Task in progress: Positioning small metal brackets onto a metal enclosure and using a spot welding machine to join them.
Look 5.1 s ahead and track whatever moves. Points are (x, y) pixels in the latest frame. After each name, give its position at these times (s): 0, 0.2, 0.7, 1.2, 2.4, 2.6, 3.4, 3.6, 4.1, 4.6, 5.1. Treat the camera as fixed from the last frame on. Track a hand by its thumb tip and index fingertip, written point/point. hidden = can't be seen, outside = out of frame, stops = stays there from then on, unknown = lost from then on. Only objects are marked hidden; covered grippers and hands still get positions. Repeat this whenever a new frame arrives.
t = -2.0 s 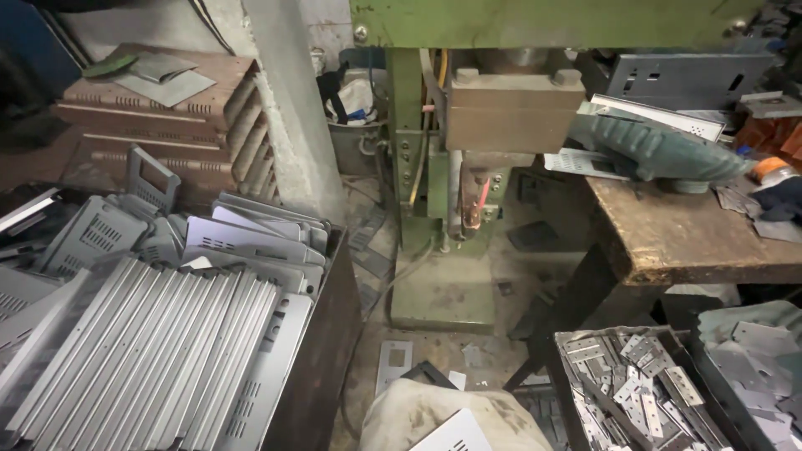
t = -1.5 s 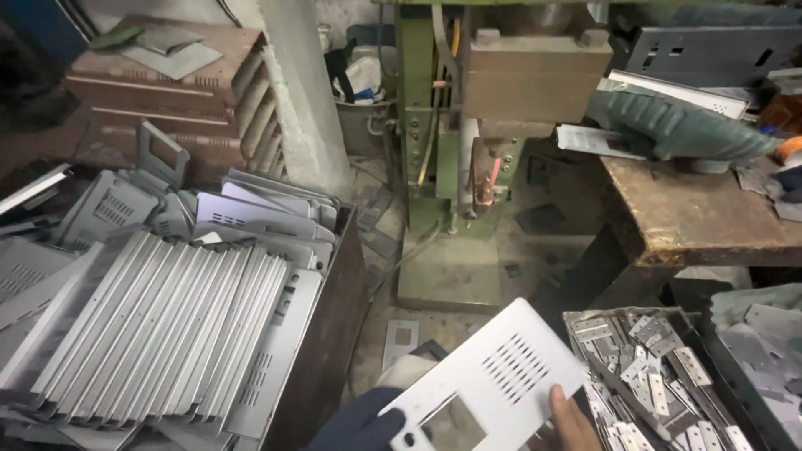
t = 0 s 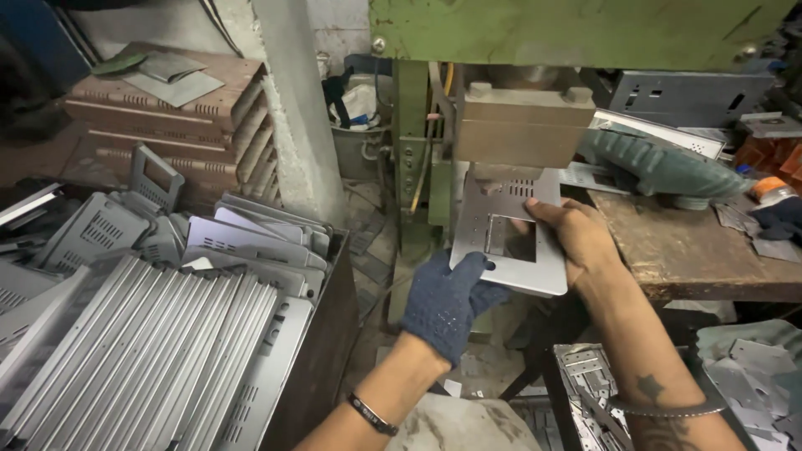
vented metal panel with square cutout: (508, 225) (510, 225) (515, 238) (520, 216) (576, 302) (575, 331) (537, 367) (547, 346) (534, 307) (523, 306) (509, 311)
small square metal plate with notch: hidden hidden hidden hidden hidden hidden (765, 417) (787, 408) (539, 355) (521, 351) (508, 351)
left hand: (475, 258)/(486, 250) (478, 256)/(487, 250) (488, 256)/(499, 251) (486, 238)/(497, 233) (521, 348)/(525, 334) (528, 368)/(535, 358) (499, 410)/(504, 390) (508, 394)/(507, 374) (493, 372)/(497, 355) (484, 364)/(487, 343) (472, 361)/(476, 339)
right hand: (533, 202)/(531, 201) (532, 201)/(525, 201) (540, 205)/(536, 198) (550, 176)/(546, 176) (674, 336)/(661, 323) (755, 421)/(760, 419) (765, 431)/(757, 398) (789, 413)/(785, 408) (562, 351)/(566, 343) (538, 347)/(542, 340) (541, 329)/(554, 309)

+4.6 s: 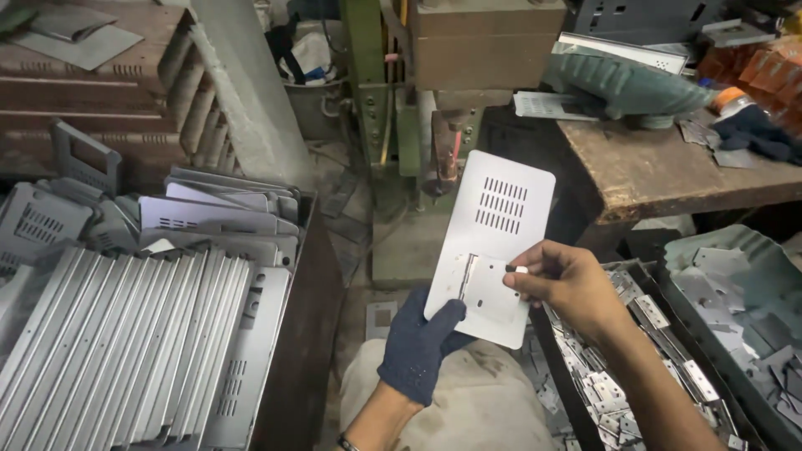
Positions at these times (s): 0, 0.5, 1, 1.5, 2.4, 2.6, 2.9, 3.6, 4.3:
vented metal panel with square cutout: (491, 244) (478, 252) (466, 251) (467, 249) (473, 245) (473, 244) (476, 245) (478, 245) (469, 160)
small square metal plate with notch: (493, 289) (480, 291) (466, 287) (467, 285) (471, 282) (471, 283) (473, 282) (475, 281) (476, 177)
left hand: (455, 306)/(458, 286) (444, 305)/(447, 284) (433, 303)/(435, 284) (433, 301)/(436, 285) (435, 295)/(439, 283) (437, 295)/(441, 282) (435, 293)/(440, 285) (444, 293)/(447, 278) (448, 197)/(444, 185)
right hand: (509, 283)/(512, 276) (511, 265)/(522, 244) (493, 260)/(503, 242) (495, 256)/(505, 241) (500, 255)/(509, 240) (500, 255)/(511, 241) (501, 258)/(514, 242) (505, 256)/(518, 240) (504, 149)/(515, 144)

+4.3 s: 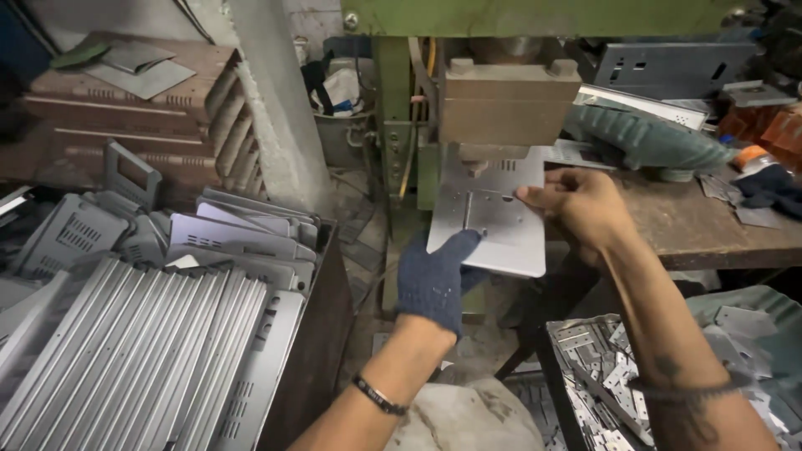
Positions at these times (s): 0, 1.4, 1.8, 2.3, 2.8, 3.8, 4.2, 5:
vented metal panel with square cutout: (490, 200) (480, 188) (486, 204) (483, 190) (488, 192) (503, 203) (551, 257) (139, 346)
small square metal plate with notch: (496, 217) (485, 202) (487, 203) (488, 194) (491, 188) (500, 218) (532, 290) hidden
left hand: (469, 235)/(466, 222) (448, 216)/(453, 207) (450, 212)/(454, 206) (443, 219)/(448, 209) (445, 200)/(443, 194) (441, 243)/(447, 230) (470, 305)/(478, 281) (85, 300)/(73, 292)
right hand: (524, 192)/(535, 187) (508, 174)/(520, 181) (521, 169)/(516, 160) (513, 167)/(516, 156) (529, 170)/(526, 162) (536, 193)/(548, 177) (583, 263)/(576, 251) (582, 285)/(571, 279)

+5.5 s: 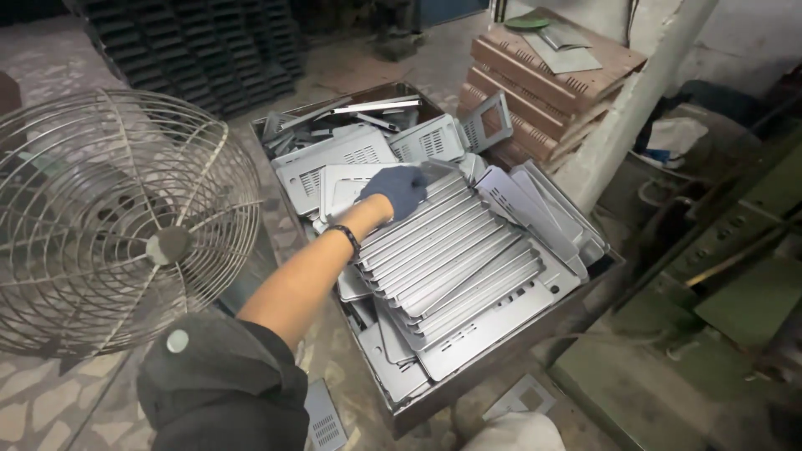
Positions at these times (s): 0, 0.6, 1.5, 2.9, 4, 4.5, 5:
second vented metal panel with square cutout: (407, 188) (693, 288) outside (792, 434) outside outside outside
left hand: (428, 191)/(425, 186) (627, 248)/(638, 247) (678, 377)/(702, 375) outside/(727, 449) (733, 422)/(750, 403) (766, 377)/(774, 368) outside

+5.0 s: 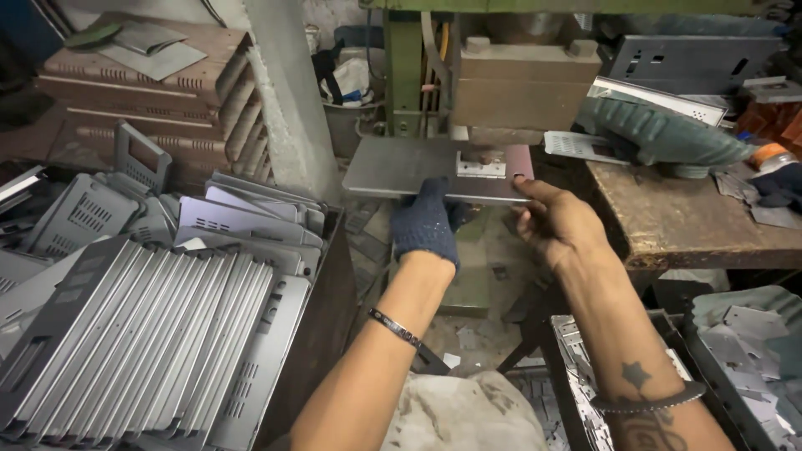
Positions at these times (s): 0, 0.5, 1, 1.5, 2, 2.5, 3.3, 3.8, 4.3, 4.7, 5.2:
second vented metal panel with square cutout: (439, 170) (437, 172) (438, 171) (434, 176) (452, 182) (451, 178) (455, 173) (428, 169) (424, 169) (423, 171) (427, 175)
small metal hinge: (481, 169) (489, 176) (480, 170) (477, 174) (490, 179) (502, 180) (497, 179) (469, 173) (463, 174) (465, 181) (468, 191)
left hand: (438, 178)/(438, 177) (440, 182)/(433, 177) (398, 182)/(392, 174) (402, 186)/(393, 177) (404, 189)/(403, 183) (419, 183)/(413, 174) (419, 186)/(412, 174) (391, 182)/(387, 175) (389, 178)/(381, 165) (390, 179)/(381, 167) (386, 199)/(381, 178)
right hand: (524, 181)/(522, 184) (526, 184)/(521, 188) (526, 186)/(521, 186) (528, 187)/(521, 189) (534, 188)/(532, 192) (543, 193)/(540, 196) (542, 195)/(544, 203) (510, 184)/(516, 193) (507, 185)/(506, 188) (509, 184)/(506, 190) (512, 208)/(520, 216)

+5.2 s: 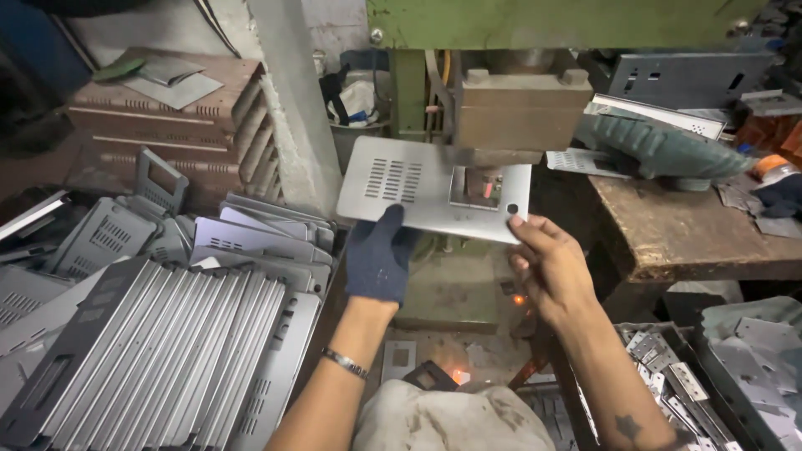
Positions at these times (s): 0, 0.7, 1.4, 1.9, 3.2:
second vented metal panel with square cutout: (434, 189) (484, 329) (591, 369) (551, 363) (519, 331)
small metal hinge: (474, 204) (478, 380) (560, 387) (532, 384) hidden
left hand: (394, 213)/(389, 193) (440, 283)/(447, 274) (534, 397)/(544, 384) (507, 401)/(518, 380) (476, 380)/(492, 365)
right hand: (517, 221)/(525, 228) (608, 284)/(560, 282) (687, 332)/(665, 327) (743, 362)/(758, 369) (605, 304)/(608, 274)

